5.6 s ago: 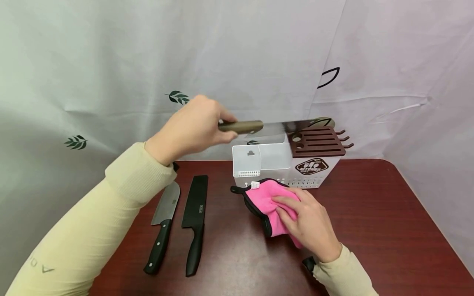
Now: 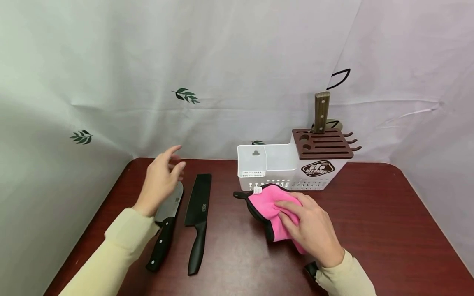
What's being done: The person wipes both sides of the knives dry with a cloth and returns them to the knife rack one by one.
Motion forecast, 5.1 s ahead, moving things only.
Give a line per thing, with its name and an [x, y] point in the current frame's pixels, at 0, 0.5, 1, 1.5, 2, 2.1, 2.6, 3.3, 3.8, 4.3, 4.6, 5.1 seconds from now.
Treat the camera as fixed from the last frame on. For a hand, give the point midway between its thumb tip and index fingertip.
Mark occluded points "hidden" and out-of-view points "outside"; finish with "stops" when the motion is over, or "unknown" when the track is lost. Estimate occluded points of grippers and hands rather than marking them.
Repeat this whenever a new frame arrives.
silver knife with black handle: [168, 220] [168, 220] [169, 215] [168, 216] [170, 216] [169, 216] [167, 215] [162, 209] [174, 201] [201, 196] [215, 198] [235, 203]
pink cloth with black trim: [276, 210] [275, 210] [275, 209] [275, 211] [275, 210] [275, 210] [275, 210] [275, 209] [275, 209] [275, 205] [274, 203] [264, 205]
left hand: [178, 155] [155, 202] [157, 227] [160, 237] [159, 241] [158, 241] [153, 240] [148, 233] [160, 226] [186, 221] [201, 225] [222, 233]

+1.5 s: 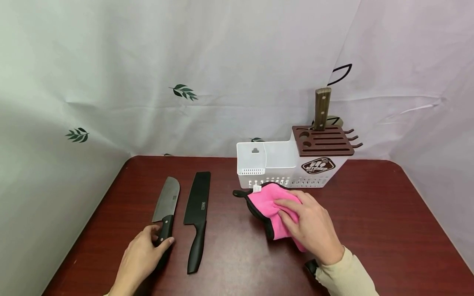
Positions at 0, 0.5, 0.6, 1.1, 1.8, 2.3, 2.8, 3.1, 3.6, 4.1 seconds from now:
silver knife with black handle: [166, 216] [167, 216] [167, 216] [164, 216] [158, 210] [171, 202] [199, 198] [214, 199] [234, 204] [240, 211]
pink cloth with black trim: [275, 209] [275, 208] [275, 208] [275, 208] [275, 208] [275, 207] [275, 203] [274, 201] [264, 204] [253, 207]
left hand: [159, 236] [158, 239] [157, 240] [152, 238] [146, 232] [159, 225] [185, 220] [200, 224] [221, 231] [230, 237]

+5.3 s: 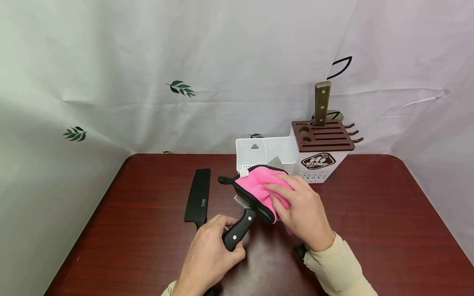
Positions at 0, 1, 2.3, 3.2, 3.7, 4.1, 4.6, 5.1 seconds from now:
pink cloth with black trim: [265, 191] [273, 186] [254, 208] [261, 195] [271, 188] [275, 185] [277, 183] [274, 187]
right hand: [264, 192] [276, 188] [257, 212] [261, 197] [272, 188] [276, 185] [280, 184] [277, 188]

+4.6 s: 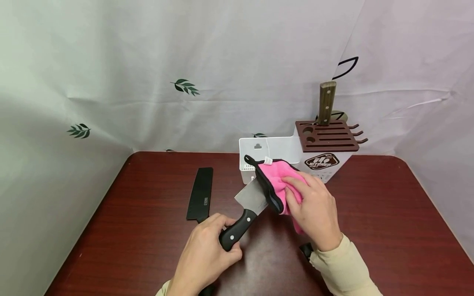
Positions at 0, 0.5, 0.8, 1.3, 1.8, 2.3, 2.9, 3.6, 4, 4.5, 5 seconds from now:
silver knife with black handle: [251, 209] [248, 206] [246, 203] [240, 202] [238, 203] [239, 195] [238, 193] [237, 191] [235, 198] [240, 198] [243, 199]
pink cloth with black trim: [281, 183] [277, 187] [273, 191] [264, 199] [262, 197] [270, 188] [275, 183] [269, 186] [263, 193] [254, 201] [255, 203]
left hand: [233, 238] [230, 236] [229, 234] [230, 226] [229, 224] [226, 222] [224, 219] [227, 216] [231, 217] [235, 221] [238, 227]
right hand: [283, 183] [280, 188] [274, 193] [267, 200] [265, 199] [275, 190] [279, 186] [275, 189] [266, 195] [259, 203] [257, 204]

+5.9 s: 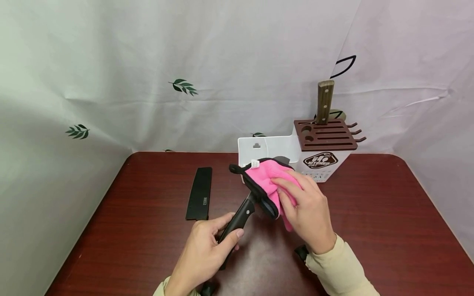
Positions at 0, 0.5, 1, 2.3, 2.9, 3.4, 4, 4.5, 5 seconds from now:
silver knife with black handle: [251, 200] [251, 201] [247, 199] [236, 193] [238, 196] [242, 197] [249, 199] [253, 200] [251, 203]
pink cloth with black trim: [271, 185] [280, 180] [281, 180] [260, 201] [258, 200] [263, 195] [271, 189] [277, 185] [283, 180]
left hand: [241, 230] [240, 230] [236, 230] [231, 217] [233, 222] [235, 223] [237, 226] stops
right hand: [273, 186] [281, 181] [281, 182] [261, 203] [257, 202] [261, 195] [270, 188] [275, 184] [282, 180]

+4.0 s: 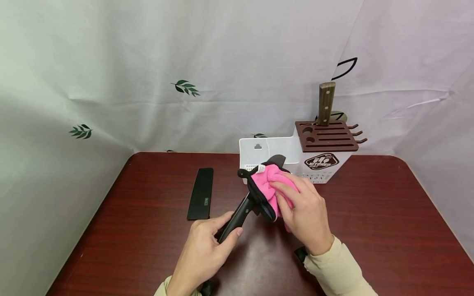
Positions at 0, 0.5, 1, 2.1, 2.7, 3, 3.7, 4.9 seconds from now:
silver knife with black handle: [250, 199] [254, 200] [253, 204] [242, 196] [236, 188] [233, 185] [231, 186] [265, 136]
pink cloth with black trim: [273, 189] [279, 186] [285, 181] [276, 188] [265, 199] [265, 202] [266, 204] [264, 208]
left hand: [239, 226] [239, 229] [237, 228] [230, 221] [226, 214] [223, 213] [213, 213] [229, 146]
right hand: [271, 189] [276, 185] [283, 181] [276, 189] [265, 199] [264, 203] stops

